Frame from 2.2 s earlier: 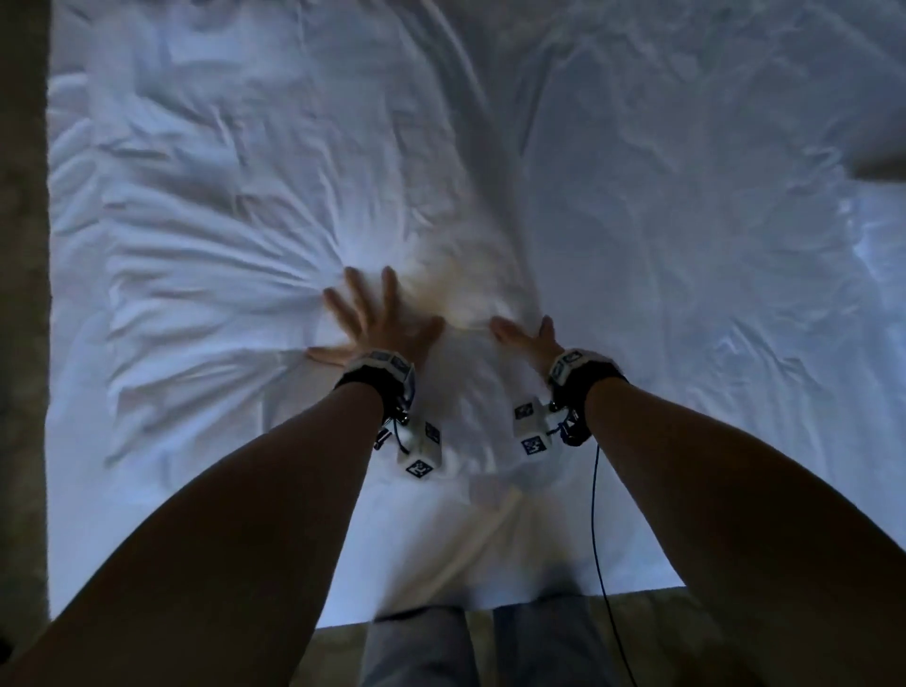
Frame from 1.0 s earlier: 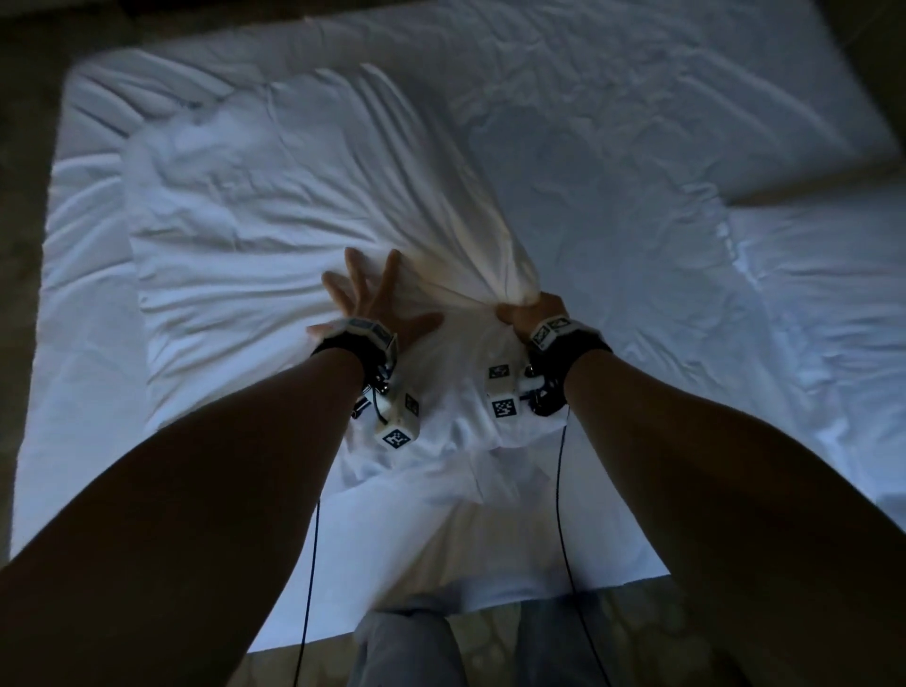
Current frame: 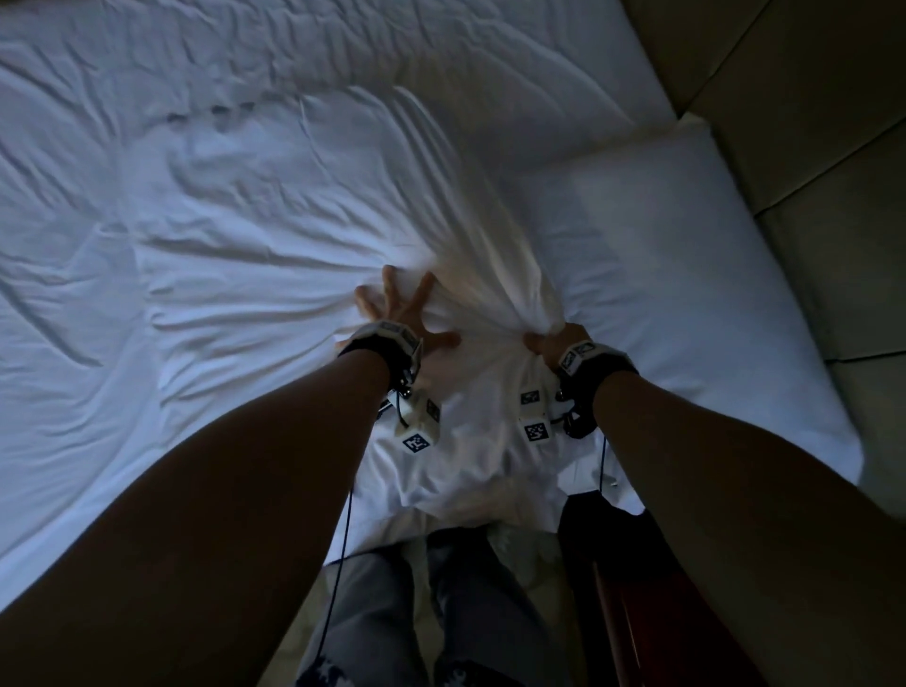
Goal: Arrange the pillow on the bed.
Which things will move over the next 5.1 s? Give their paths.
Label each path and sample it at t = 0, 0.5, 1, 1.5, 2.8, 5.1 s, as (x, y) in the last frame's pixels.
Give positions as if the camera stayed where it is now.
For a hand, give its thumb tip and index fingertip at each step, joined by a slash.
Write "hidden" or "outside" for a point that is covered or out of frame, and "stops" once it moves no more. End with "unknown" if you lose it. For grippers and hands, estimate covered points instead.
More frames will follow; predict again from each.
folded white duvet: (347, 290) (337, 287) (363, 298) (367, 318) (411, 272) (439, 236)
white pillow: (672, 290) (672, 290) (672, 290) (672, 290) (672, 290) (790, 294)
left hand: (463, 336)/(432, 273) (432, 235)/(409, 194) (418, 187)/(368, 138) (428, 199)/(386, 151) (548, 388)/(519, 321) (734, 308)/(669, 292)
right hand: (521, 336)/(541, 334) (514, 245)/(541, 233) (460, 157)/(497, 160) (469, 186)/(470, 194) (597, 400)/(605, 411) (873, 384)/(844, 382)

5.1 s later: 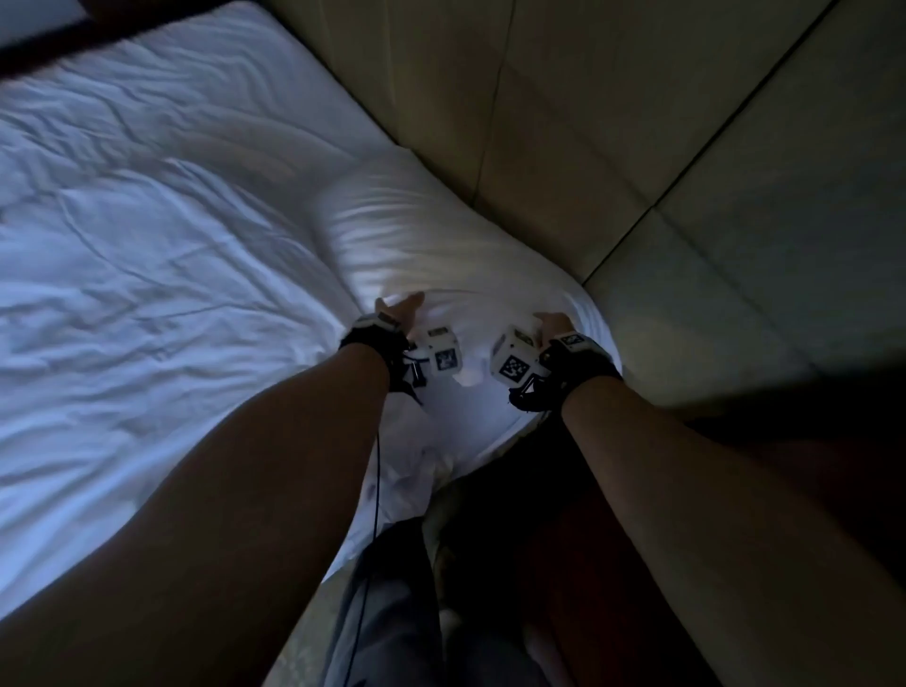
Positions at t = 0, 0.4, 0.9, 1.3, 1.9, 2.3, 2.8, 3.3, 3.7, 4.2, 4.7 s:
folded white duvet: (163, 347) (163, 347) (163, 347) (163, 347) (169, 334) (162, 323) (281, 289) (267, 284) (290, 335) (308, 344) (331, 334)
white pillow: (453, 269) (449, 242) (445, 173) (434, 172) (418, 194) (430, 190) (470, 177) (446, 165) (429, 163) (421, 152) (451, 154)
left hand: (424, 296)/(382, 299) (437, 239)/(418, 220) (501, 207)/(504, 182) (444, 243)/(445, 243) (368, 349)/(361, 342) (386, 300)/(376, 308) (492, 261)/(480, 273) (446, 232)/(440, 238) (339, 159)/(332, 160) (333, 169)/(309, 144) (358, 141)/(356, 146)
right hand: (532, 320)/(514, 326) (514, 289)/(551, 269) (492, 253)/(535, 204) (509, 233)/(514, 173) (451, 262)/(470, 197) (478, 250)/(477, 195) (519, 247)/(521, 190) (480, 214)/(489, 165) (377, 161)/(381, 107) (368, 122)/(390, 92) (432, 84)/(447, 79)

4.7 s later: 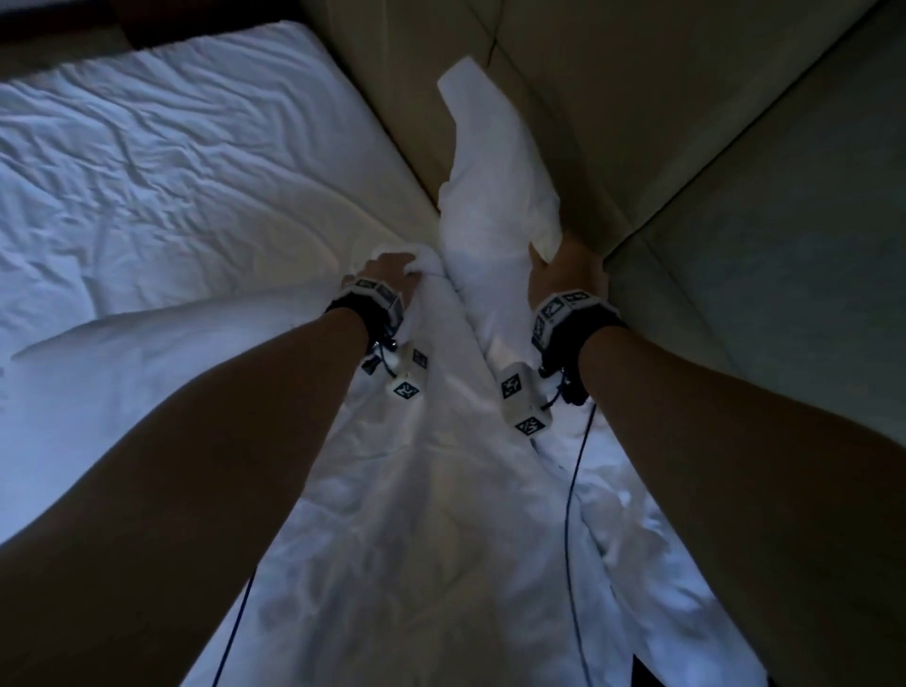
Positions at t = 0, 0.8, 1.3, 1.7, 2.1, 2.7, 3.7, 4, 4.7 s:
folded white duvet: (347, 475) (372, 581) outside outside outside outside (349, 560) (345, 466) outside
white pillow: (545, 326) (581, 368) (629, 441) (614, 457) (676, 457) (641, 461) (555, 332) (524, 319) (563, 386)
left hand: (420, 268)/(414, 264) (506, 363)/(490, 316) (645, 665)/(617, 580) (587, 613)/(582, 562) (672, 567)/(659, 543) (650, 563)/(629, 544) (468, 395)/(453, 322) (473, 380)/(467, 327) (513, 485)/(513, 428)
right hand: (538, 242)/(554, 231) (566, 408)/(622, 338) (663, 627)/(725, 538) (686, 608)/(705, 558) (854, 604)/(846, 570) (711, 624)/(756, 552) (502, 327)/(556, 254) (492, 294)/(500, 269) (546, 463)/(592, 375)

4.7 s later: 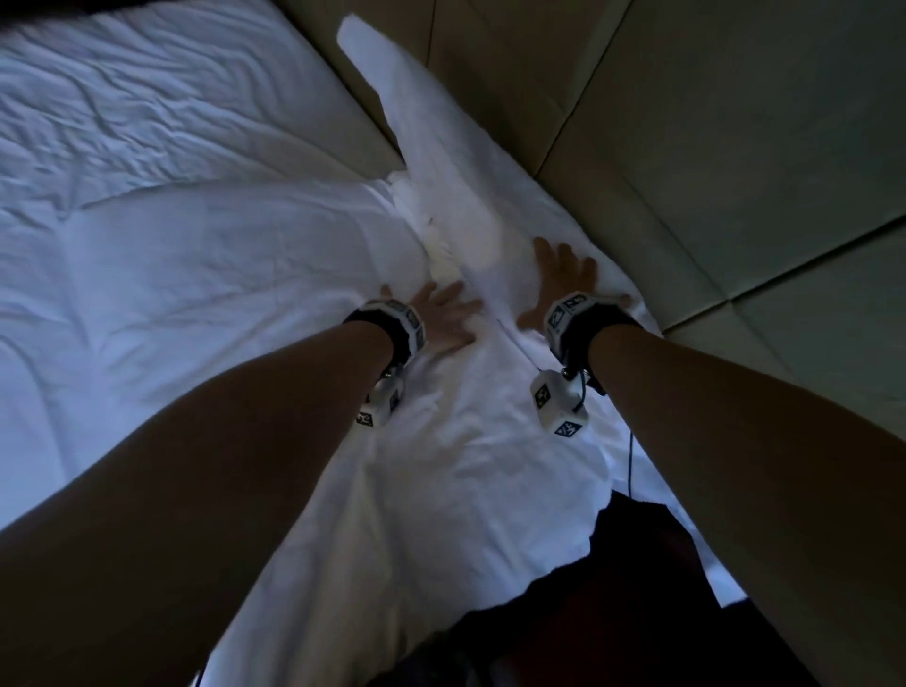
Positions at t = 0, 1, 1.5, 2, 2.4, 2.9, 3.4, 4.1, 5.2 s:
folded white duvet: (311, 354) (318, 367) (331, 376) (343, 384) (342, 389) (327, 350) (343, 358) (315, 368) (303, 394)
white pillow: (517, 248) (534, 272) (553, 313) (565, 319) (535, 263) (484, 221) (478, 224) (526, 256) (541, 307)
left hand: (481, 339)/(480, 301) (563, 425)/(552, 381) unknown
right hand: (508, 317)/(540, 238) (593, 410)/(620, 341) (675, 423)/(671, 412) (613, 428)/(639, 377) (526, 320)/(560, 260) (447, 200)/(471, 155) (446, 188)/(454, 182) (538, 315)/(526, 254) (634, 453)/(643, 385)

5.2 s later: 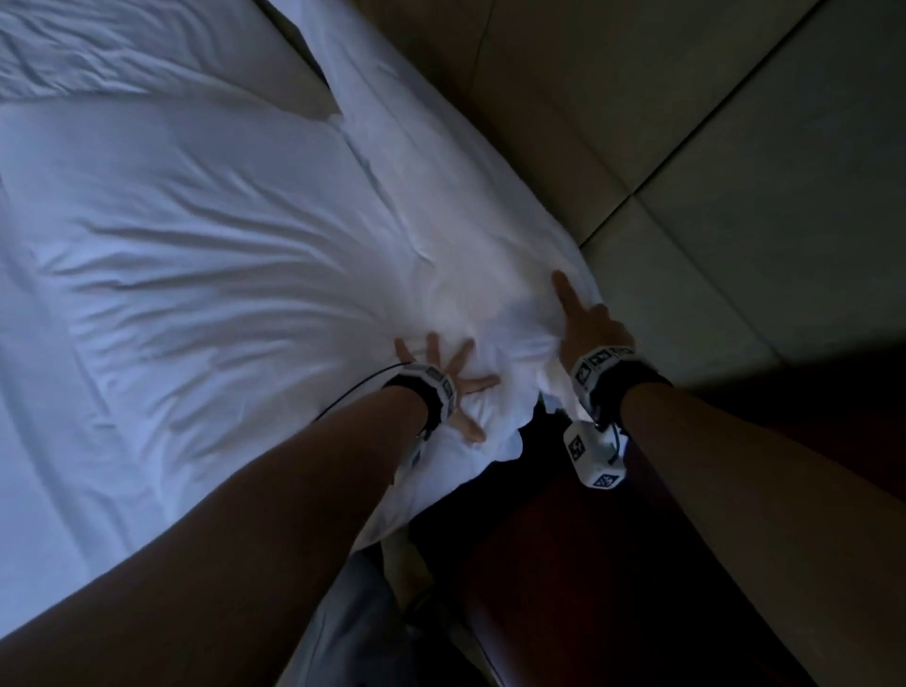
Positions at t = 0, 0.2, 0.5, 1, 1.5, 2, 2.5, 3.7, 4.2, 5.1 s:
folded white duvet: (234, 290) (238, 290) (243, 288) (254, 357) (245, 320) (253, 291) (236, 336) (276, 289) (251, 310) (323, 257)
white pillow: (460, 205) (458, 212) (441, 209) (456, 239) (420, 262) (419, 250) (418, 228) (381, 180) (379, 180) (387, 122)
right hand: (553, 339)/(557, 275) (532, 314)/(525, 270) (512, 342)/(510, 283) (503, 381)/(502, 319) (422, 379)/(410, 333) (436, 362)/(430, 311) (397, 345)/(409, 277) (355, 235)/(356, 206) (273, 175)/(286, 113) (306, 83)/(314, 76)

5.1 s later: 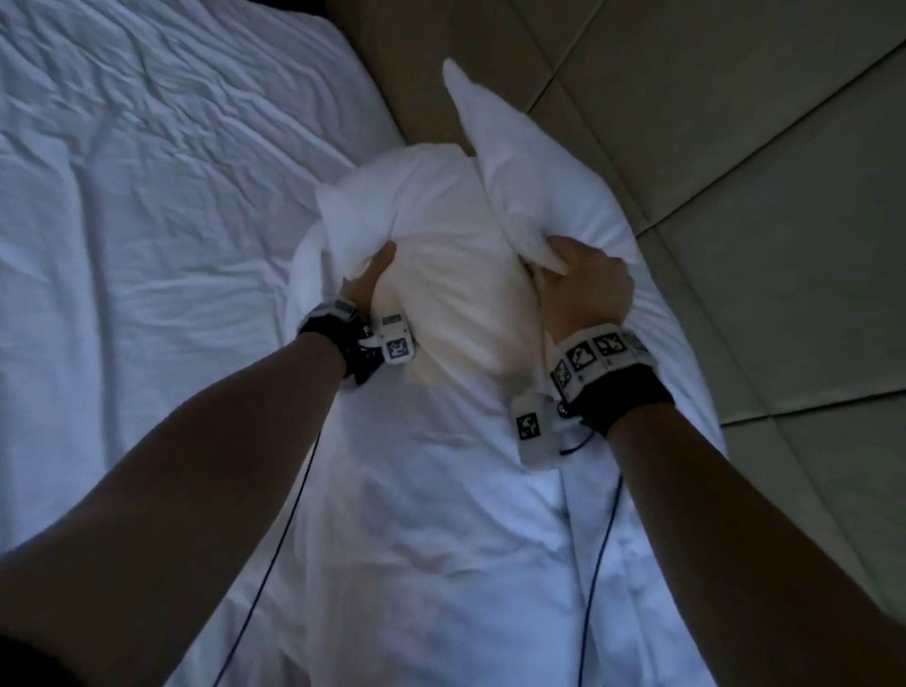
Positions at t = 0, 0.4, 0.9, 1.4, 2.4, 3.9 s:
folded white duvet: (446, 382) (402, 408) (391, 441) (450, 429) (424, 449) (409, 435)
white pillow: (616, 312) (589, 333) (625, 413) (679, 439) (615, 382) (618, 393)
left hand: (395, 249)/(378, 267) (351, 286)/(304, 308) (377, 523)/(298, 499) (510, 552)/(452, 530) (386, 366)/(305, 345) (407, 447)/(337, 438)
right hand: (546, 250)/(543, 240) (495, 319)/(514, 271) (532, 569)/(620, 472) (771, 601)/(748, 568) (536, 414)/(572, 329) (509, 486)/(565, 373)

